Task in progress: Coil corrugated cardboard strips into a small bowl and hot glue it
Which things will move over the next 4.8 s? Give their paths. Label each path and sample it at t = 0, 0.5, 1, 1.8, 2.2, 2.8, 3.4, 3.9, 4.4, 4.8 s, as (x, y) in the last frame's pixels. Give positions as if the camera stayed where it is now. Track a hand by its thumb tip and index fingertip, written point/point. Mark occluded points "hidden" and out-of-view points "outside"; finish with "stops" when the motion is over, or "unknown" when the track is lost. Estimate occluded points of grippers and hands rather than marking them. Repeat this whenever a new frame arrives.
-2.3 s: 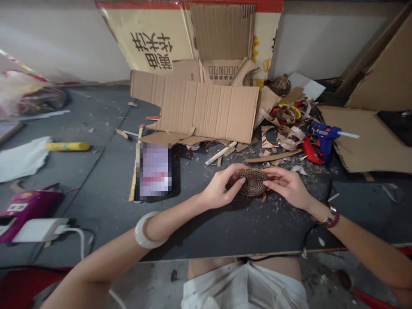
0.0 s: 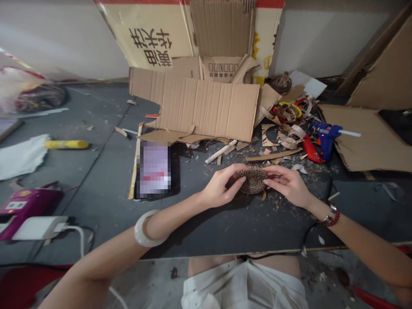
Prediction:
left hand: (243, 180)/(249, 170) (244, 181)/(249, 171) (243, 181)/(249, 170) (243, 182)/(248, 170) (244, 182)/(249, 171) (243, 182)/(248, 169) (244, 182)/(249, 170) (244, 183)/(249, 172) (234, 163)/(228, 165) (232, 157)/(224, 166)

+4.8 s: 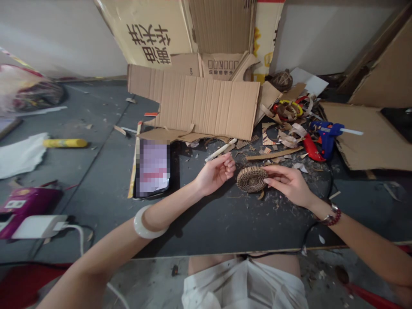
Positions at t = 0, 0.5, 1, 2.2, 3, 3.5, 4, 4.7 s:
left hand: (231, 155)/(224, 164) (235, 162)/(229, 168) (234, 161)/(228, 175) (251, 180)/(249, 175) (250, 179)/(248, 176) (252, 182)/(247, 180) (253, 183)/(250, 176) (255, 187)/(253, 176)

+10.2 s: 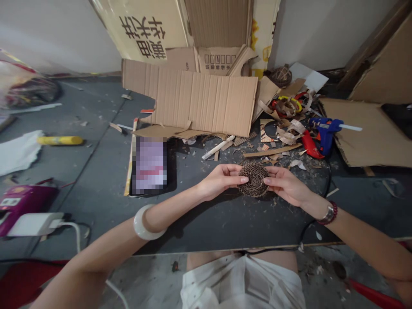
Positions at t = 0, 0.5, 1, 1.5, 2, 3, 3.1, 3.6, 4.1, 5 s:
coiled corrugated cardboard disc: (254, 179) (254, 183) (257, 176) (255, 174) (256, 179) (254, 167) (254, 167) (254, 170) (255, 174) (252, 190)
left hand: (249, 180)/(249, 175) (249, 186)/(245, 181) (248, 177)/(243, 179) (248, 176)/(247, 174) (248, 183)/(247, 179) (249, 181)/(247, 168) (249, 182)/(247, 169) (250, 186)/(250, 172) (244, 168)/(244, 168) (250, 185)/(250, 186)
right hand: (263, 182)/(257, 172) (265, 186)/(258, 176) (267, 171)/(261, 166) (264, 176)/(258, 169) (267, 181)/(257, 171) (263, 179)/(259, 168) (263, 180)/(259, 169) (266, 174)/(260, 168) (269, 171)/(264, 170) (262, 183)/(260, 183)

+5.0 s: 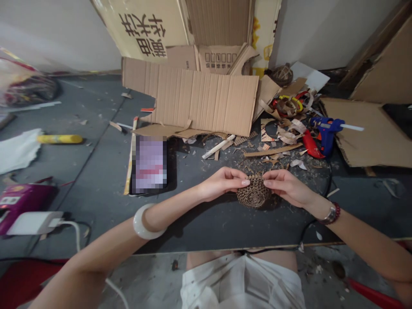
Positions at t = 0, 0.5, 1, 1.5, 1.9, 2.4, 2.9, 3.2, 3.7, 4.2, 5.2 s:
coiled corrugated cardboard disc: (253, 190) (252, 189) (252, 189) (255, 184) (255, 184) (256, 181) (255, 180) (255, 180) (255, 179) (255, 182) (255, 174)
left hand: (251, 185)/(250, 186) (250, 183)/(249, 185) (249, 188)/(249, 185) (248, 190)/(253, 177) (249, 192)/(252, 178) (250, 194)/(251, 175) (251, 189)/(252, 174) (251, 190)/(251, 175) (251, 189)/(251, 174) (251, 189)/(252, 173) (247, 174)/(250, 169)
right hand: (263, 183)/(261, 183) (262, 188)/(261, 186) (263, 188)/(258, 188) (267, 193)/(259, 186) (267, 193)/(256, 185) (264, 189)/(256, 181) (262, 187)/(256, 180) (262, 189)/(255, 181) (262, 183)/(253, 176) (261, 187)/(251, 180) (266, 174)/(258, 169)

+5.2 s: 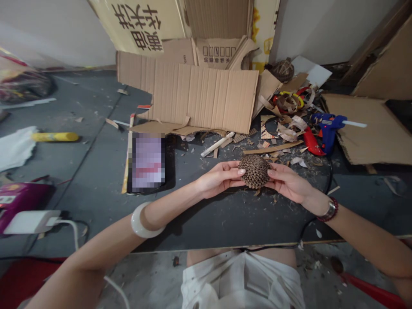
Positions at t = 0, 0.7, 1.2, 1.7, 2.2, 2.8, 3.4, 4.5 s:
coiled corrugated cardboard disc: (254, 172) (253, 175) (256, 171) (254, 169) (255, 168) (255, 169) (256, 176) (258, 182)
left hand: (246, 172)/(250, 167) (253, 183)/(250, 169) (247, 167)/(247, 168) (240, 163)/(247, 166) (238, 163)/(245, 167) (239, 164)/(247, 170) (247, 168)/(251, 178) (253, 176)/(252, 182)
right hand: (265, 172)/(258, 167) (260, 180)/(253, 167) (265, 171)/(258, 166) (268, 165)/(266, 165) (268, 164)/(267, 165) (267, 163)/(266, 164) (266, 168)/(259, 164) (264, 171)/(257, 166)

